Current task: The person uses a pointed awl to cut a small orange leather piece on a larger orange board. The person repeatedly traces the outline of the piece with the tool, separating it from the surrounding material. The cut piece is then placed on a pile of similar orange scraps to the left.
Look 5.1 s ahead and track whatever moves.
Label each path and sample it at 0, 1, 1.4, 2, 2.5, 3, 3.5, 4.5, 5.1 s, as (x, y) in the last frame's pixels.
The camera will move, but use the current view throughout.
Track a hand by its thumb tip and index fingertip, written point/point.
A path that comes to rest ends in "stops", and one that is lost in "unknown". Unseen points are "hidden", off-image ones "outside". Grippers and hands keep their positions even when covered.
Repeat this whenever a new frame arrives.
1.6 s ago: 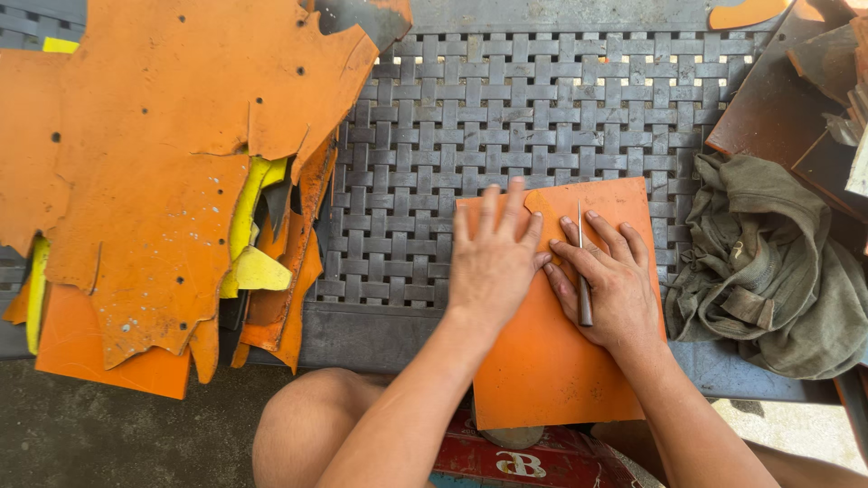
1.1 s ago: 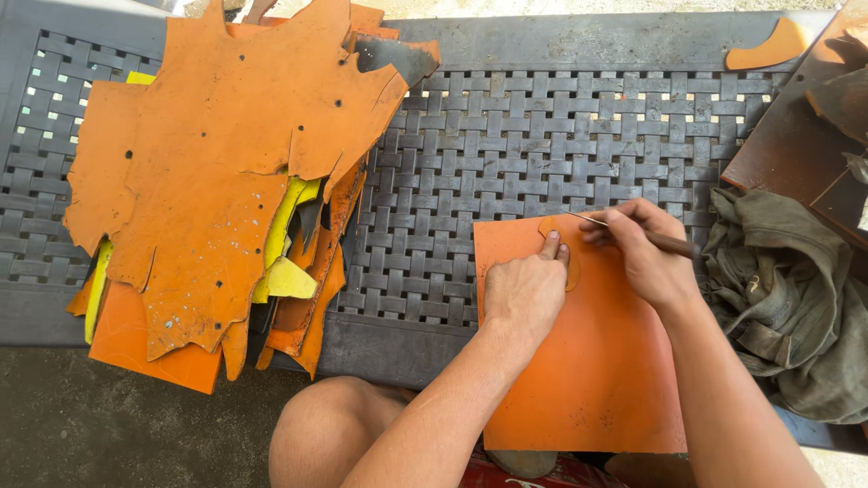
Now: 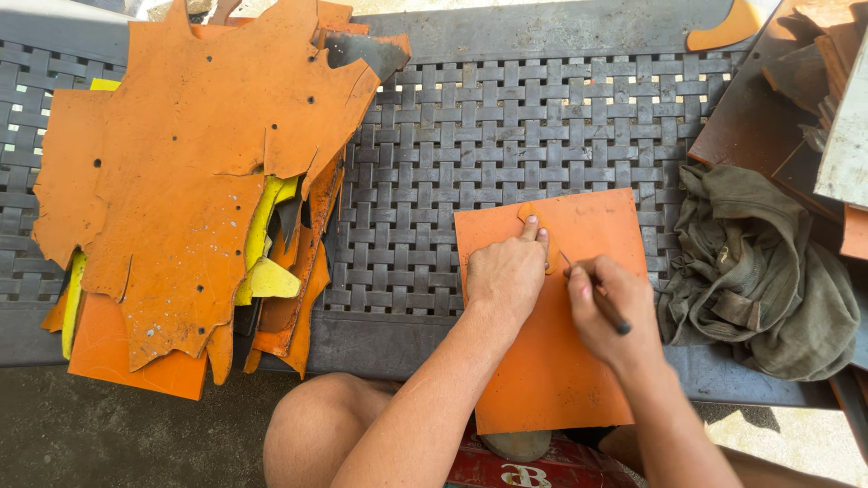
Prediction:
pointed awl with brown handle: (597, 293) (584, 316) (625, 311) (537, 185) (522, 204) (491, 202) (525, 145) (647, 245) (610, 288)
small curved orange template piece: (538, 233) (549, 264) (550, 257) (543, 247) (535, 251) (533, 248) (537, 236) (516, 267) (485, 308)
rectangular orange board: (559, 313) (559, 313) (559, 313) (559, 313) (559, 313) (559, 313) (559, 313) (559, 313) (529, 331)
left hand: (530, 258)/(535, 226) (541, 261)/(530, 250) (538, 259)/(527, 250) (570, 255)/(568, 246) (565, 265)/(564, 250) (578, 260)/(575, 255) (575, 257)/(564, 239) (527, 318)/(525, 302) (466, 304)/(475, 290)
right hand: (579, 273)/(576, 274) (557, 290)/(551, 294) (606, 287)/(605, 292) (499, 202)/(525, 221) (496, 216)/(523, 233) (483, 213)/(497, 213) (494, 148)/(513, 172) (625, 229)/(630, 219) (589, 271)/(591, 259)

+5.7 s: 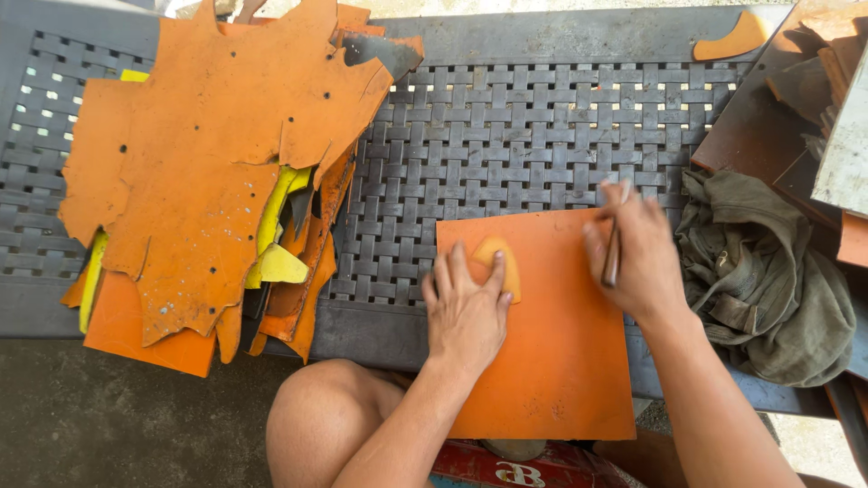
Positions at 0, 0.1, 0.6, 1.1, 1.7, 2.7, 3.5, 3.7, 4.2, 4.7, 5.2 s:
pointed awl with brown handle: (617, 236) (599, 267) (588, 276) (589, 276) (588, 273) (588, 275) (588, 275) (588, 275) (591, 272) (617, 181) (616, 211)
small curved orange template piece: (503, 264) (528, 249) (557, 241) stops
left hand: (511, 296)/(499, 258) (522, 280)/(525, 244) (552, 275)/(549, 241) (550, 273)/(547, 242) (549, 274)/(545, 241) (529, 268)/(545, 243) (529, 267)/(544, 243) (530, 267)/(544, 242) (547, 274)/(553, 244) (526, 267)/(546, 244) (529, 264)/(550, 241)
right hand: (594, 228)/(605, 189) (569, 276)/(575, 227) (558, 286)/(565, 250) (557, 285)/(565, 253) (556, 285)/(563, 253) (560, 286)/(561, 255) (557, 288)/(562, 257) (557, 289)/(562, 257) (561, 286)/(567, 251) (590, 165)/(578, 193) (593, 193)/(578, 214)

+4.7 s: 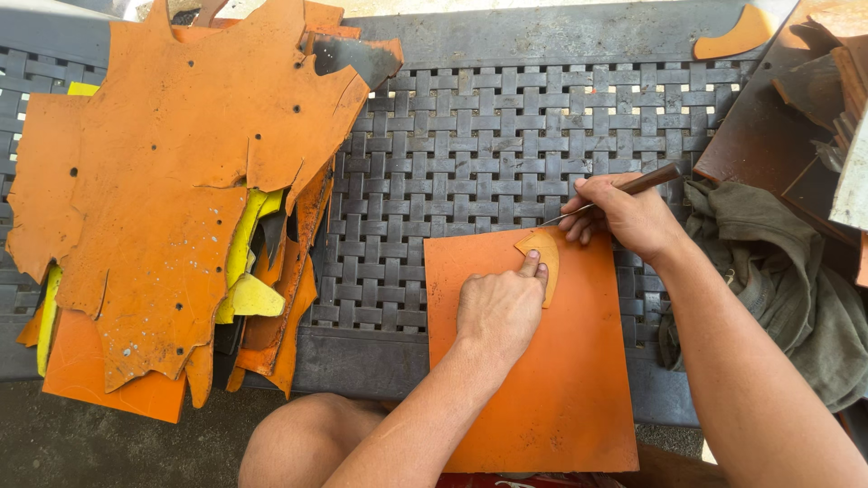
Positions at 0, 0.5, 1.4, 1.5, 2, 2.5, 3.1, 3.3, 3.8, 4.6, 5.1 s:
pointed awl with brown handle: (612, 197) (611, 230) (543, 376) (544, 373) (710, 386) (533, 229) (531, 235) (530, 236) (496, 238) (534, 185) (704, 274)
small curved orange template piece: (545, 260) (546, 261) hidden hidden hidden (536, 279) (538, 283) (538, 283) (536, 282) (537, 266) (529, 274)
left hand: (516, 290)/(538, 263) (520, 287)/(541, 260) (555, 266)/(553, 274) (553, 268)/(551, 274) (547, 270)/(551, 274) (574, 298)/(566, 295) (570, 314)/(562, 303) (574, 312)/(564, 303) (582, 302)/(571, 294) (571, 293)/(558, 272) (535, 329)/(523, 308)
right hand: (583, 180)/(570, 209) (586, 211)/(570, 232) (526, 351)/(533, 332) (528, 350)/(535, 329) (693, 304)/(678, 288) (500, 243)/(521, 263) (500, 246)/(526, 264) (504, 248)/(524, 266) (487, 256)/(503, 255) (502, 189)/(519, 214) (651, 255)/(649, 243)

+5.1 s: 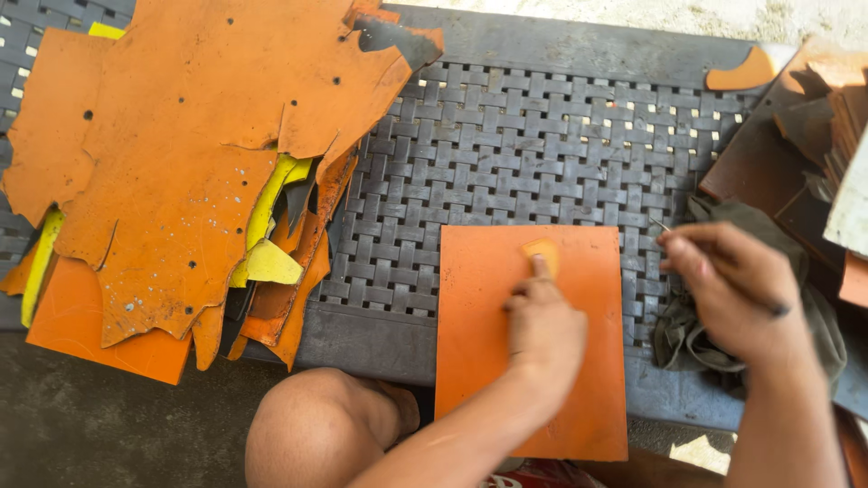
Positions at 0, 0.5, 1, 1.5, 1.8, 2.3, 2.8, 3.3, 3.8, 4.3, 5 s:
pointed awl with brown handle: (719, 267) (645, 324) (626, 313) (619, 304) (616, 297) (617, 299) (615, 299) (615, 299) (615, 299) (611, 299) (647, 235)
small curved orange template piece: (544, 266) (532, 304) (586, 269) (588, 258) stops
left hand: (547, 317)/(535, 298) (485, 296)/(513, 266) (574, 292)/(564, 253) (581, 278)/(580, 243) (581, 277)/(581, 244) (578, 273)/(581, 244) (574, 272)/(581, 245) (559, 271)/(580, 247) (557, 272)/(580, 247) (576, 284)/(583, 246) (560, 277)/(581, 245)
right hand: (671, 248)/(667, 237) (628, 299)/(631, 294) (588, 315)/(598, 284) (589, 302)/(595, 274) (588, 299)/(595, 271) (587, 299)/(593, 271) (587, 299)/(593, 271) (583, 300)/(591, 273) (584, 299)/(590, 273) (583, 304)/(592, 273) (627, 217)/(603, 225)

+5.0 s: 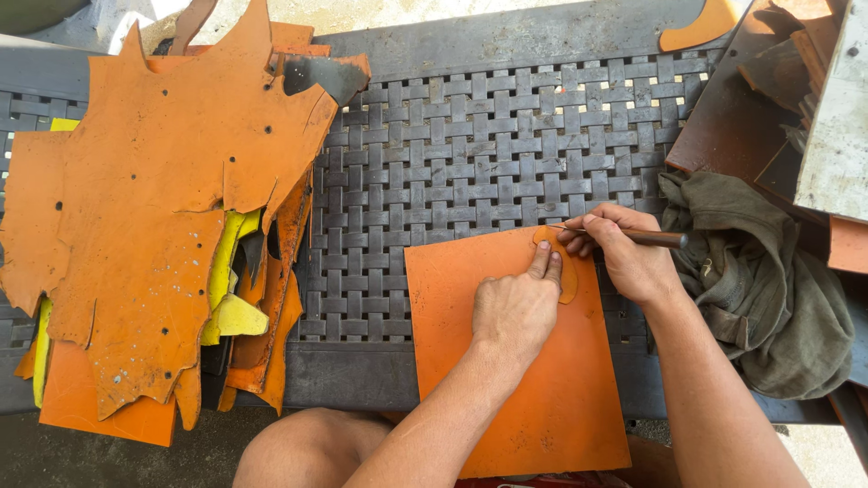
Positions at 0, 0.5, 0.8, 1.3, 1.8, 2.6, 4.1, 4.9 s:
pointed awl with brown handle: (617, 235) (625, 272) (602, 364) (598, 359) (713, 387) (538, 242) (537, 192) (665, 301)
small curved orange template piece: (560, 260) (560, 262) (563, 261) (567, 292) (559, 288) (549, 283) (544, 275) (517, 305)
left hand: (531, 292)/(551, 254) (529, 288)/(549, 253) (536, 289)/(552, 251) (546, 280)/(544, 280) (541, 278)/(544, 284) (609, 307)/(591, 298) (573, 302)/(557, 278) (531, 371)/(517, 367)
right hand: (593, 219)/(571, 230) (594, 253)/(581, 264) (583, 333)/(579, 331) (566, 327)/(553, 321) (680, 313)/(663, 314) (512, 258)/(533, 274) (506, 198)/(525, 222) (623, 282)/(623, 263)

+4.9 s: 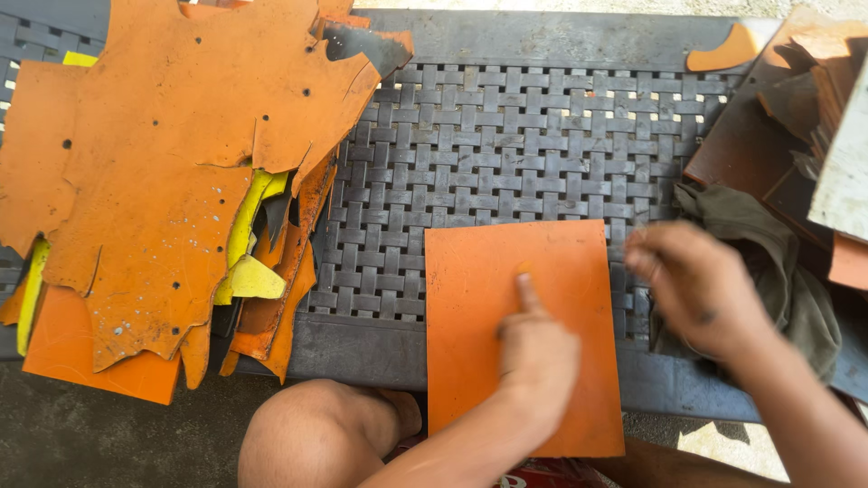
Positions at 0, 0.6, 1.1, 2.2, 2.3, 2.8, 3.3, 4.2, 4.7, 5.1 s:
pointed awl with brown handle: (674, 285) (562, 417) (596, 353) (533, 322) stops
small curved orange template piece: (528, 286) (464, 304) (494, 326) (500, 291) stops
rectangular orange board: (522, 338) (550, 315) (573, 287) stops
left hand: (537, 348)/(522, 345) (457, 335)/(449, 288) (474, 321)/(486, 293) (492, 311)/(502, 285) (491, 313)/(502, 286) (492, 313)/(501, 288) (489, 313)/(500, 289) (478, 309)/(501, 288) (483, 309)/(502, 291) (489, 312)/(501, 289)
right hand: (637, 265)/(637, 249) (539, 436)/(551, 405) (571, 356)/(568, 331) (490, 343)/(504, 291) stops

